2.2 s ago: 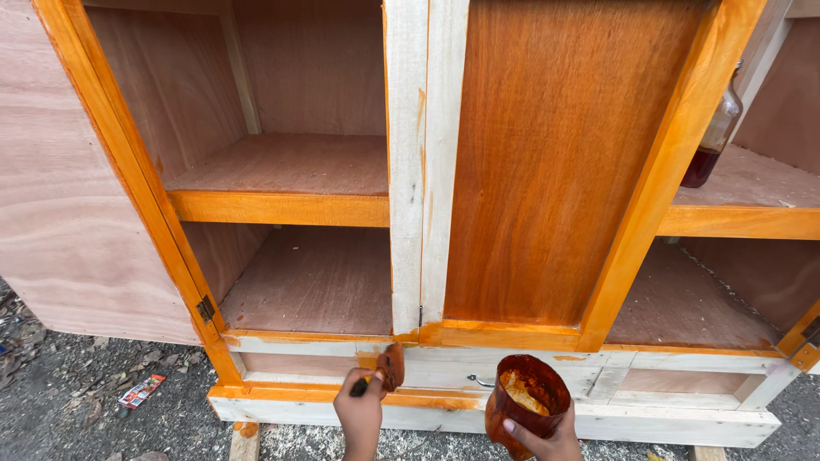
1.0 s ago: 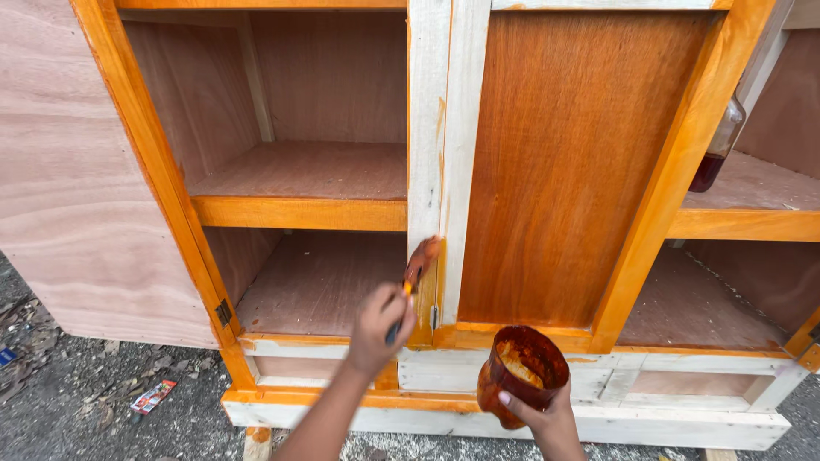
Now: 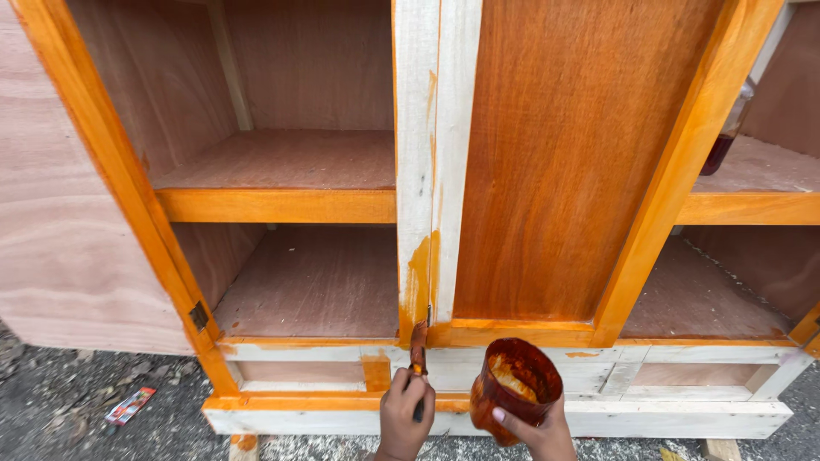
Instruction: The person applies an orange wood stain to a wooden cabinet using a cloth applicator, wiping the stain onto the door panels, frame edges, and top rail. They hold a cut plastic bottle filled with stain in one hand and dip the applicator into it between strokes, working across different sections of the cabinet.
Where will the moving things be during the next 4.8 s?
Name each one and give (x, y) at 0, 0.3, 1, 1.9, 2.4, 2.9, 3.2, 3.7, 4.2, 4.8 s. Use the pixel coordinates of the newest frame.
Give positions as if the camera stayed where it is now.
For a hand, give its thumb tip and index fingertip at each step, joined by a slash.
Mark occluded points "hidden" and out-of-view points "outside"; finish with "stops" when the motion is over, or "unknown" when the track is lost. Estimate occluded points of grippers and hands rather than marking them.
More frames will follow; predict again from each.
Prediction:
cloth-wrapped brush applicator: (419, 359) (422, 336) (430, 331) (439, 345) (417, 411) (430, 379) (428, 390) (426, 331) (423, 321) (426, 134)
cut plastic bottle of stain: (516, 389) (520, 387) (529, 389) (553, 390) (566, 383) (544, 370) (545, 358) (558, 352) (548, 341) (548, 301)
left hand: (429, 381)/(426, 382) (428, 362)/(426, 368) (447, 364)/(444, 369) (460, 387)/(461, 385) (420, 372)/(416, 382) (426, 396)/(428, 388) (424, 409)/(428, 410) (424, 335)/(428, 329) (419, 322)/(428, 308) (421, 136)/(429, 142)
right hand: (498, 409)/(531, 366) (504, 408)/(537, 368) (511, 409)/(545, 368) (536, 410)/(572, 370) (545, 406)/(584, 367) (525, 388)/(563, 353) (527, 380)/(560, 341) (542, 374)/(567, 335) (535, 363)/(559, 322) (534, 326)/(564, 283)

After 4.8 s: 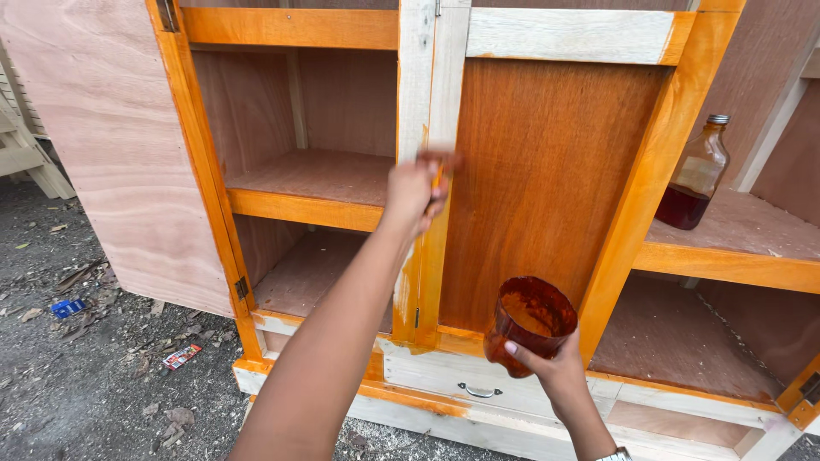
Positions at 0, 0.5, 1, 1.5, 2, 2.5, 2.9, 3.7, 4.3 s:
cloth-wrapped brush applicator: (437, 166) (423, 259) (418, 359) (401, 348) (405, 274) (423, 305) (414, 345) (404, 294) (408, 156)
cut plastic bottle of stain: (530, 325) (515, 319) (507, 330) (504, 358) (508, 355) (503, 358) (511, 358) (503, 349) (499, 247)
left hand: (433, 167)/(439, 173) (420, 274)/(421, 280) (416, 365)/(413, 369) (406, 349)/(413, 347) (403, 272)/(414, 268) (423, 320)/(426, 332) (413, 356)/(415, 363) (406, 294)/(409, 298) (406, 154)/(405, 162)
right hand: (511, 345)/(550, 312) (496, 338)/(533, 304) (490, 347)/(523, 314) (487, 375)/(521, 337) (493, 373)/(524, 338) (486, 376)/(520, 339) (494, 379)/(525, 341) (486, 369)/(518, 331) (483, 262)/(514, 224)

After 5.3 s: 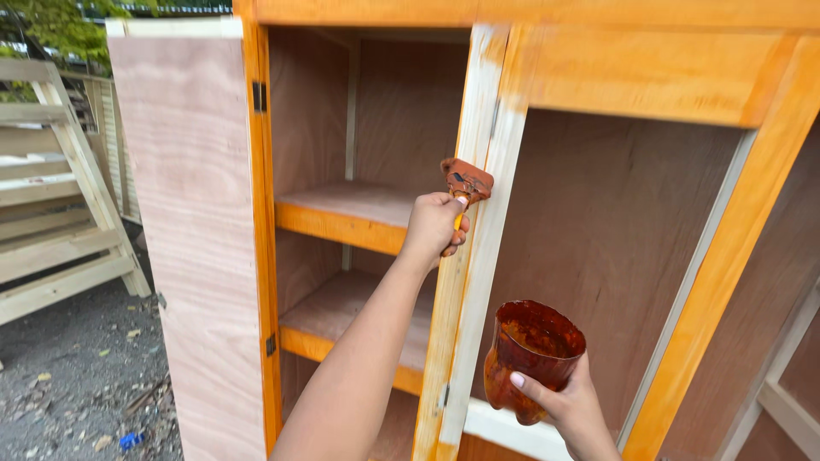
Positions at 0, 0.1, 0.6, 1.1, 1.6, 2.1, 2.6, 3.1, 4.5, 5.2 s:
cloth-wrapped brush applicator: (464, 192) (469, 165) (453, 184) (477, 134) (486, 97) (475, 117) (454, 52) (479, 126) (454, 150) (471, 131)
cut plastic bottle of stain: (533, 360) (540, 348) (554, 345) (572, 288) (584, 287) (580, 289) (592, 254) (596, 266) (581, 299) (544, 295)
left hand: (462, 196)/(462, 207) (463, 198)/(455, 197) (458, 223)/(450, 198) (473, 176)/(468, 162) (481, 132)/(481, 119) (464, 143)/(459, 136) (454, 101)/(438, 75) (469, 171)/(464, 142) (443, 185)/(443, 166) (462, 181)/(465, 149)
right hand: (517, 376)/(550, 334) (526, 361)/(560, 322) (539, 358)/(571, 316) (557, 294)/(596, 258) (567, 292)/(606, 251) (564, 295)/(602, 258) (578, 260)/(617, 217) (581, 273)/(621, 233) (566, 306)/(603, 269) (526, 298)/(572, 269)

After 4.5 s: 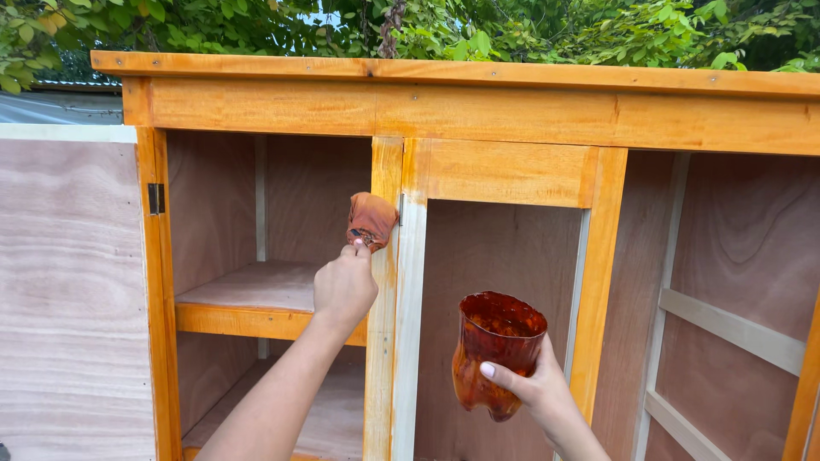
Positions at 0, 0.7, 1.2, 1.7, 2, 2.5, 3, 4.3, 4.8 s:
cloth-wrapped brush applicator: (368, 228) (381, 210) (373, 238) (384, 193) (388, 214) (376, 201) (370, 223) (369, 233) (364, 243)
cut plastic bottle of stain: (497, 353) (466, 355) (470, 356) (463, 346) (467, 345) (476, 336) (465, 330) (507, 331) (484, 321)
left hand: (360, 261)/(359, 243) (378, 255)/(377, 226) (362, 276)/(348, 252) (362, 210)/(360, 213) (380, 252)/(367, 232) (370, 237)/(358, 223) (352, 250)/(346, 243) (374, 271)/(364, 264) (365, 283)/(358, 280)
right hand: (486, 364)/(510, 322) (452, 362)/(485, 325) (459, 360)/(489, 325) (452, 351)/(482, 320) (455, 354)/(484, 321) (466, 347)/(489, 308) (455, 341)/(476, 302) (506, 342)/(507, 301) (485, 332)/(483, 291)

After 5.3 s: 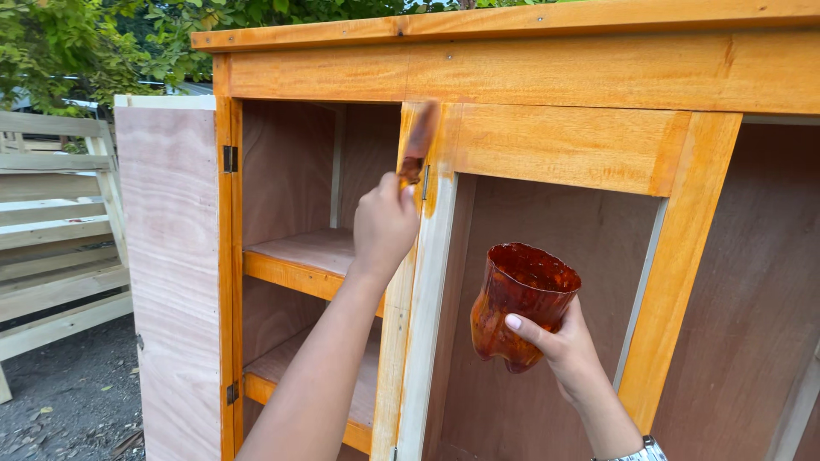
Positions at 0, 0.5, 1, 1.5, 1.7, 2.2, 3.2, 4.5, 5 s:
cloth-wrapped brush applicator: (415, 154) (445, 226) (426, 240) (434, 217) (436, 199) (444, 217) (441, 219) (448, 230) (446, 285)
cut plastic bottle of stain: (523, 306) (524, 322) (537, 345) (546, 346) (534, 330) (523, 300) (552, 320) (527, 336) (528, 384)
left hand: (409, 188)/(400, 192) (427, 270)/(423, 247) (397, 257)/(397, 259) (412, 212)/(396, 222) (412, 199)/(398, 212) (419, 214)/(410, 223) (418, 212)/(407, 223) (422, 230)/(413, 240) (426, 282)/(416, 289)
right hand: (511, 319)/(536, 272) (510, 334)/(545, 293) (519, 355)/(562, 316) (526, 355)/(573, 316) (513, 342)/(559, 300) (501, 308)/(546, 269) (532, 325)/(580, 290) (509, 339)/(552, 311) (505, 384)/(558, 360)

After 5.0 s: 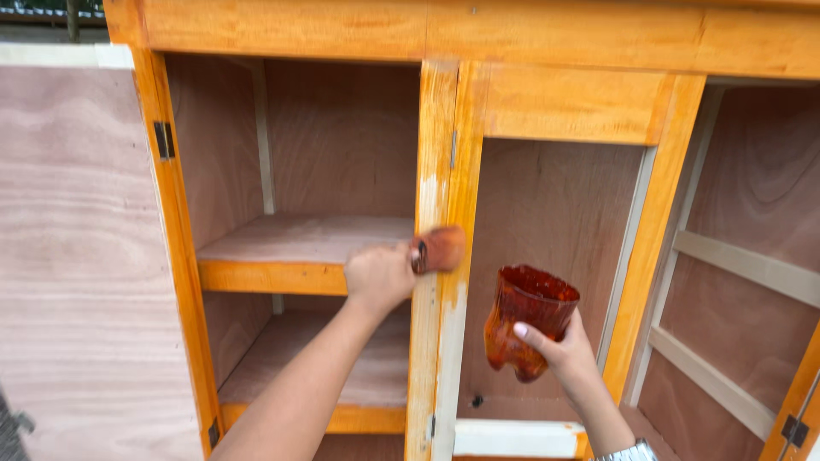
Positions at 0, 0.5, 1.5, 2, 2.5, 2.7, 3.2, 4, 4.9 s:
cloth-wrapped brush applicator: (432, 252) (428, 299) (419, 205) (427, 225) (428, 223) (427, 270) (424, 221) (408, 246) (396, 236)
cut plastic bottle of stain: (529, 321) (515, 319) (546, 307) (530, 309) (533, 313) (530, 321) (543, 322) (537, 315) (506, 306)
left hand: (413, 253)/(401, 262) (405, 306)/(398, 311) (380, 237)/(401, 210) (413, 238)/(398, 244) (410, 244)/(399, 246) (416, 292)/(400, 291) (406, 253)/(385, 234) (419, 293)/(408, 277) (397, 280)/(387, 262)
right hand: (518, 327)/(542, 295) (504, 324)/(526, 289) (537, 312)/(558, 282) (521, 317)/(544, 282) (523, 321)/(544, 287) (523, 331)/(542, 296) (537, 329)/(552, 296) (536, 325)/(539, 286) (508, 315)/(508, 279)

